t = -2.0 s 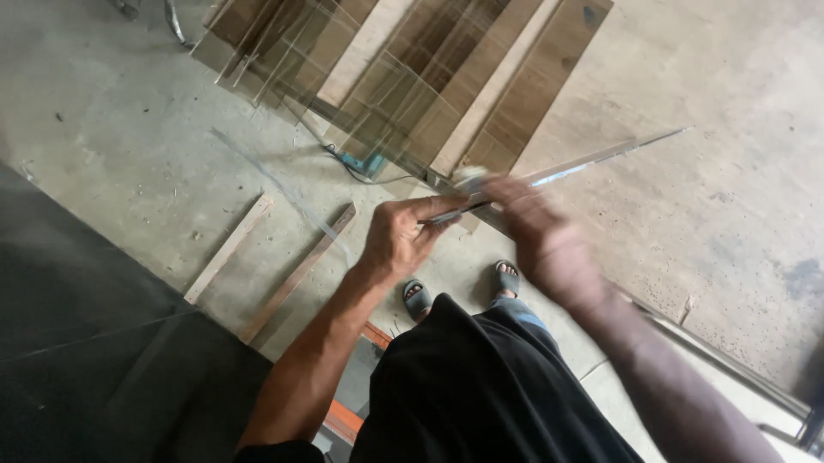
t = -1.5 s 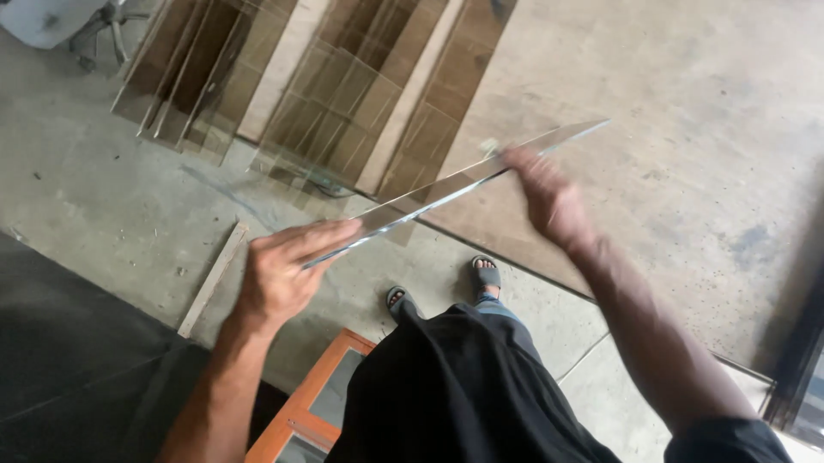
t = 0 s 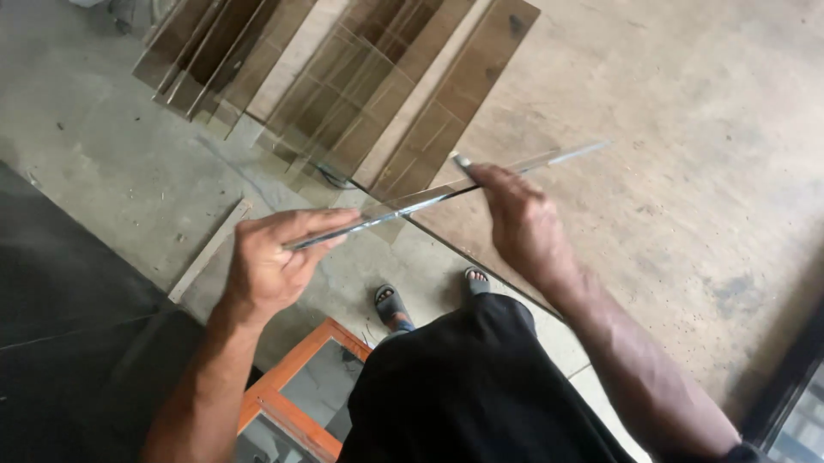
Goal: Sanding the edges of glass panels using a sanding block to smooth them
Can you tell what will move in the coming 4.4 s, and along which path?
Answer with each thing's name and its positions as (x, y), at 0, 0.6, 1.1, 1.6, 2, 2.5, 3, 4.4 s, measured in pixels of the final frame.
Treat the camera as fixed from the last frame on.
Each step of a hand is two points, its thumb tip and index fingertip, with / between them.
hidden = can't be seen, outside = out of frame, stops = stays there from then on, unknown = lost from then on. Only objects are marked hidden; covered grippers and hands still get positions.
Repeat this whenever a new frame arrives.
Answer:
dark sanding block: (465, 166) (399, 185) (611, 97) (594, 82) (658, 253) (590, 428) (634, 395) (306, 44)
long tinted glass panel: (444, 193) (441, 184) (463, 129) (474, 130) (545, 99) (638, 173) (607, 201) (599, 174)
long tinted glass panel: (451, 109) (451, 109) (451, 109) (451, 109) (451, 109) (451, 109) (451, 109) (292, 85)
left hand: (344, 229)/(352, 218) (331, 220)/(340, 208) (321, 154)/(326, 145) (327, 149)/(333, 143) (383, 144)/(395, 131) (535, 222)/(540, 204) (528, 287)/(538, 307) (179, 152)/(199, 149)
right hand: (480, 192)/(446, 170) (465, 195)/(444, 174) (620, 119)/(609, 98) (606, 94)/(586, 82) (667, 270)/(663, 258) (605, 442)/(602, 428) (656, 401)/(639, 394) (337, 65)/(322, 40)

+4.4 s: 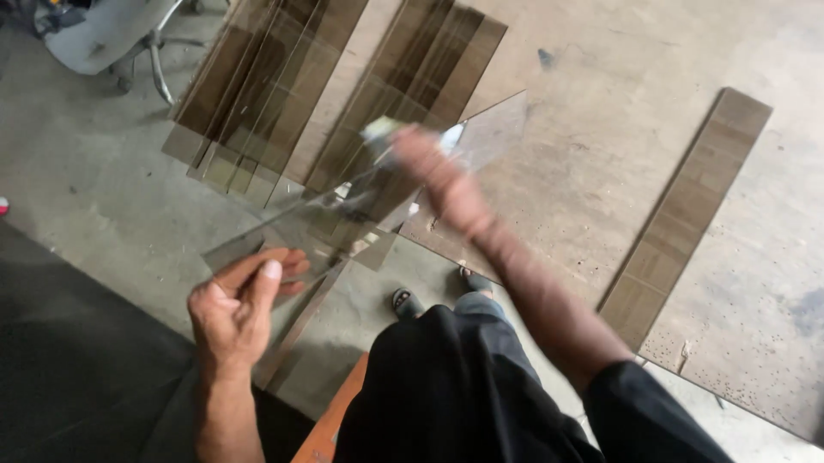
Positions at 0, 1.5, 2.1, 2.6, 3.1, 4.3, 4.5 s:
dark sanding block: (384, 139) (235, 235) (262, 262) (270, 266) (239, 312) (532, 127) (496, 144)
long tinted glass panel: (380, 186) (379, 203) (384, 217) (383, 226) (389, 225) (443, 189) (443, 187)
left hand: (274, 269)/(289, 259) (291, 278)/(299, 278) (287, 289)/(294, 287) (290, 286)/(295, 281) (272, 304)/(292, 276) (274, 302)/(293, 269) (276, 302)/(296, 269)
right hand: (416, 156)/(399, 132) (284, 250)/(248, 236) (300, 270)/(273, 251) (316, 290)/(259, 276) (331, 321)/(284, 297) (565, 133)/(531, 119) (537, 154)/(504, 136)

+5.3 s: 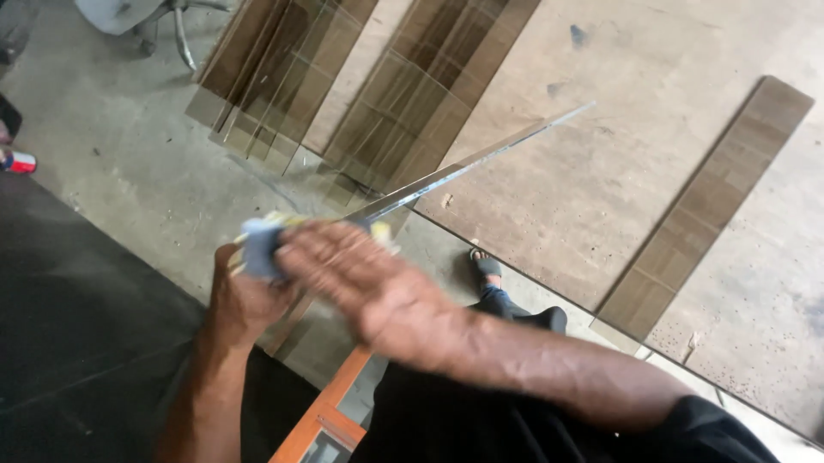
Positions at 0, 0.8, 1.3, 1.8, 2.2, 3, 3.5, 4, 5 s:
dark sanding block: (265, 250) (563, 191) (574, 202) (512, 88) (519, 106) (254, 213) (204, 266) (268, 263) (525, 162)
long tinted glass panel: (438, 179) hidden hidden (442, 138) (398, 182) (383, 218) (369, 232) (348, 254) (407, 238)
right hand: (348, 270)/(299, 239) (576, 193)/(576, 191) (587, 211)/(587, 201) (547, 130)/(521, 94) (540, 128)/(525, 102) (306, 236)/(275, 200) (243, 276)/(215, 262) (314, 304)/(256, 274) (544, 192)/(527, 169)

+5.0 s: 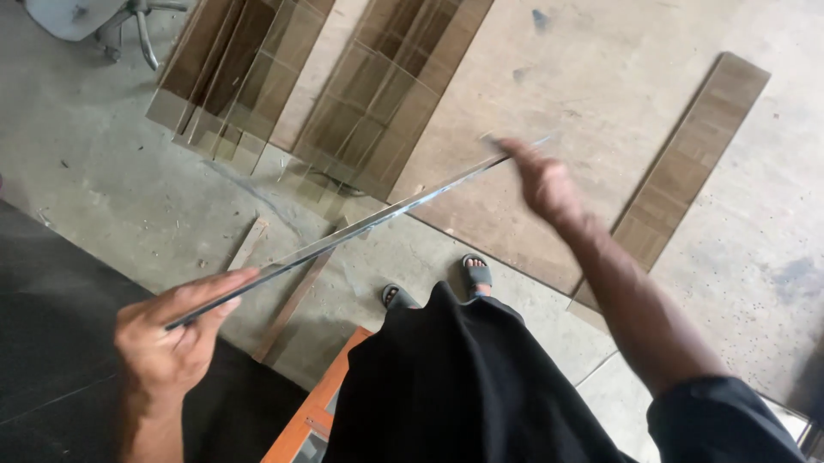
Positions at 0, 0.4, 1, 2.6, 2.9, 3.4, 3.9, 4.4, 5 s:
dark sanding block: (496, 143) (526, 130) (470, 160) (589, 121) (593, 233) (635, 328) (647, 338) (663, 288) (561, 244)
long tinted glass panel: (373, 221) (396, 214) (389, 217) (373, 200) (367, 207) (604, 121) (665, 165) (669, 172) (669, 172)
left hand: (237, 294)/(244, 277) (244, 302)/(249, 285) (263, 297)/(264, 271) (228, 262)/(242, 244) (216, 261)/(239, 254) (517, 179)/(526, 168) (592, 253)/(612, 268) (574, 308)/(571, 331) (345, 221)/(356, 230)
right hand: (516, 172)/(498, 150) (544, 137)/(522, 123) (494, 183)/(465, 162) (604, 138)/(592, 133) (617, 243)/(613, 249) (634, 357)/(657, 323) (659, 347)/(659, 335) (679, 291)/(665, 281) (574, 245)/(573, 230)

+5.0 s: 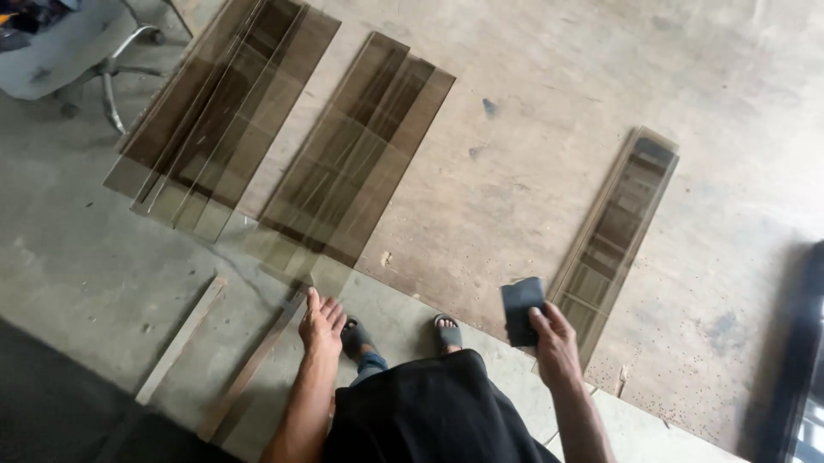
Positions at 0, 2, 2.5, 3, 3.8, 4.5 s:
dark sanding block: (523, 311) (337, 171) (457, 138) (485, 133) (487, 135) (372, 173)
long tinted glass panel: hidden (364, 217) (362, 210) (357, 203) (381, 206) (347, 237)
left hand: (312, 291)/(323, 298) (262, 232)/(269, 229) (251, 231)/(258, 215) (253, 205)/(255, 208) (262, 243)/(268, 233) (267, 269)/(275, 256)
right hand: (535, 313)/(532, 297) (394, 205)/(373, 174) (463, 156)/(446, 145) (492, 156)/(484, 138) (503, 154)/(493, 136) (384, 220)/(365, 195)

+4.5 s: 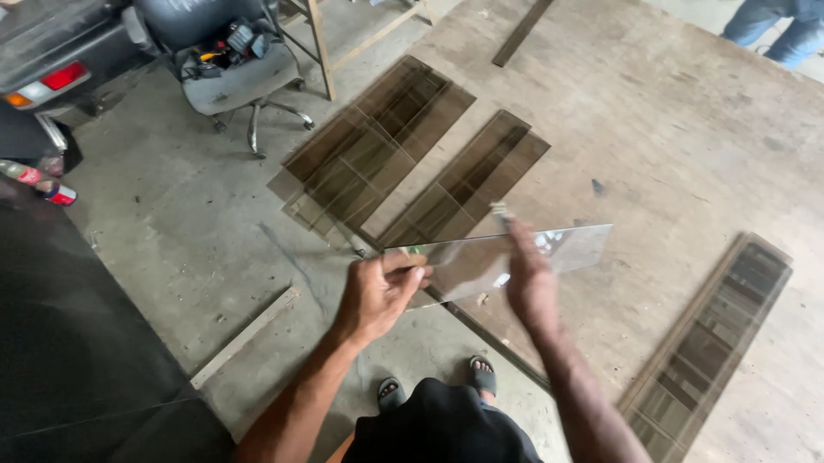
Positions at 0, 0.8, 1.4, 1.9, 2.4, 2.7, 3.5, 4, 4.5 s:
dark sanding block: (503, 216) (407, 232) (434, 220) (479, 211) (432, 230) (473, 235) (580, 252) (592, 251) (567, 243)
long tinted glass panel: (493, 261) (496, 260) (515, 259) (506, 260) (526, 258) (533, 261) (538, 261) (532, 259) (519, 263)
left hand: (420, 272)/(428, 263) (423, 266)/(430, 264) (431, 258)/(436, 255) (437, 251)/(439, 250) (447, 255)/(439, 257) (440, 257)/(444, 256) (431, 260)/(441, 257) (431, 265)/(441, 258) (424, 270)/(433, 265)
right hand: (504, 258)/(492, 234) (438, 263)/(426, 237) (460, 251)/(446, 222) (487, 242)/(479, 220) (471, 261)/(454, 241) (505, 268)/(492, 249) (605, 268)/(596, 248) (614, 267)/(598, 250) (573, 264)/(556, 245)

